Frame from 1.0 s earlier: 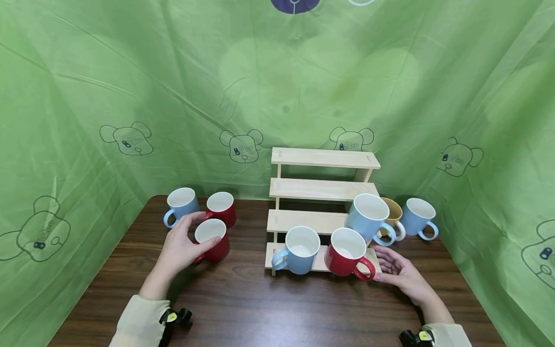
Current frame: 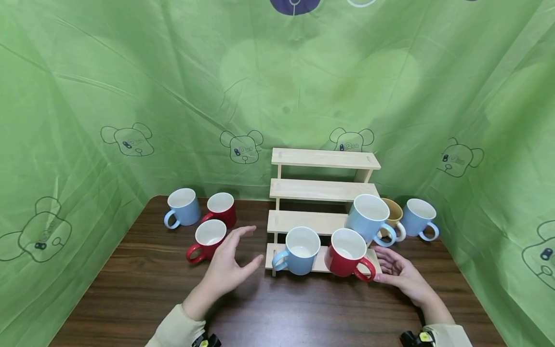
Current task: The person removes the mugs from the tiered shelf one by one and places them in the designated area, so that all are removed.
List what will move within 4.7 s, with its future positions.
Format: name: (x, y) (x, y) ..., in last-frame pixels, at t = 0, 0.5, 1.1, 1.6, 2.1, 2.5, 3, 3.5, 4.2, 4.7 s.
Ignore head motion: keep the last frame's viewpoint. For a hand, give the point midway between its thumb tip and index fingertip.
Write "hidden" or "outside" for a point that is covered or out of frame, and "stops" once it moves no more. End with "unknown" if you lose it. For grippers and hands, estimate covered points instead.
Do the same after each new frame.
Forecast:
left hand: (256, 245) (264, 251) (269, 256) stops

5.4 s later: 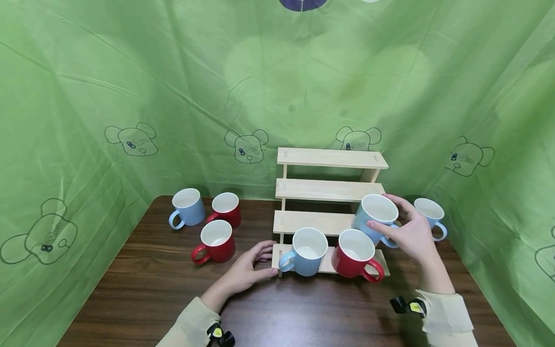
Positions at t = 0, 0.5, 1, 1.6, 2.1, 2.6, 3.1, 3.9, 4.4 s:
light blue mug: (376, 217) (382, 215) (392, 213) (404, 215) (420, 222) (425, 234) (419, 244) (412, 251) (409, 252)
right hand: (379, 209) (384, 207) (396, 205) (408, 207) (427, 216) (433, 228) (426, 240) (416, 246) (413, 248)

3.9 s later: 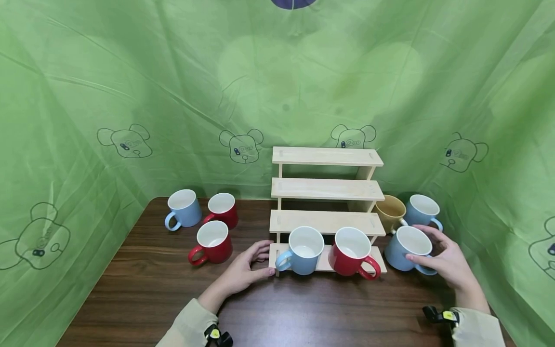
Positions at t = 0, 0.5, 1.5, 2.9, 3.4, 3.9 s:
right hand: (413, 243) (410, 245) (409, 244) (415, 226) (397, 223) (371, 233)

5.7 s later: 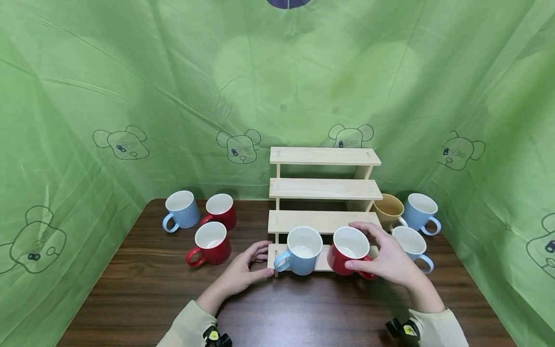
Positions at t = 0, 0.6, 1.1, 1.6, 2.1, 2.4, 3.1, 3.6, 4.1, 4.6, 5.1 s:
red mug: (349, 252) (348, 251) (348, 251) (349, 250) (356, 247) (363, 244) (400, 233) (443, 230) (455, 232) (461, 235) (449, 242)
right hand: (348, 246) (346, 245) (346, 246) (347, 246) (354, 241) (363, 238) (405, 229) (449, 225) (464, 226) (467, 228) (452, 235)

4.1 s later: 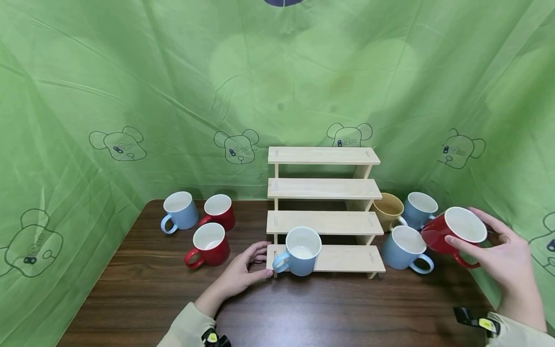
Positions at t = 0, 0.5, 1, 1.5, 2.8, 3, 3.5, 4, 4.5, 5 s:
red mug: (455, 231) (461, 234) (449, 241) (445, 246) stops
right hand: (464, 225) (468, 228) (452, 234) (447, 239) (446, 241) (448, 240) (446, 224) (394, 244) (376, 257) (371, 259)

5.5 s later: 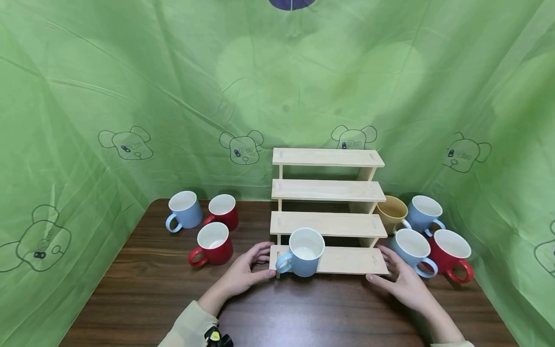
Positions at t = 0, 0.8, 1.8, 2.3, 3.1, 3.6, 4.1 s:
left hand: (273, 260) (273, 260) (275, 236) (289, 238) (303, 245) (307, 247) (309, 249)

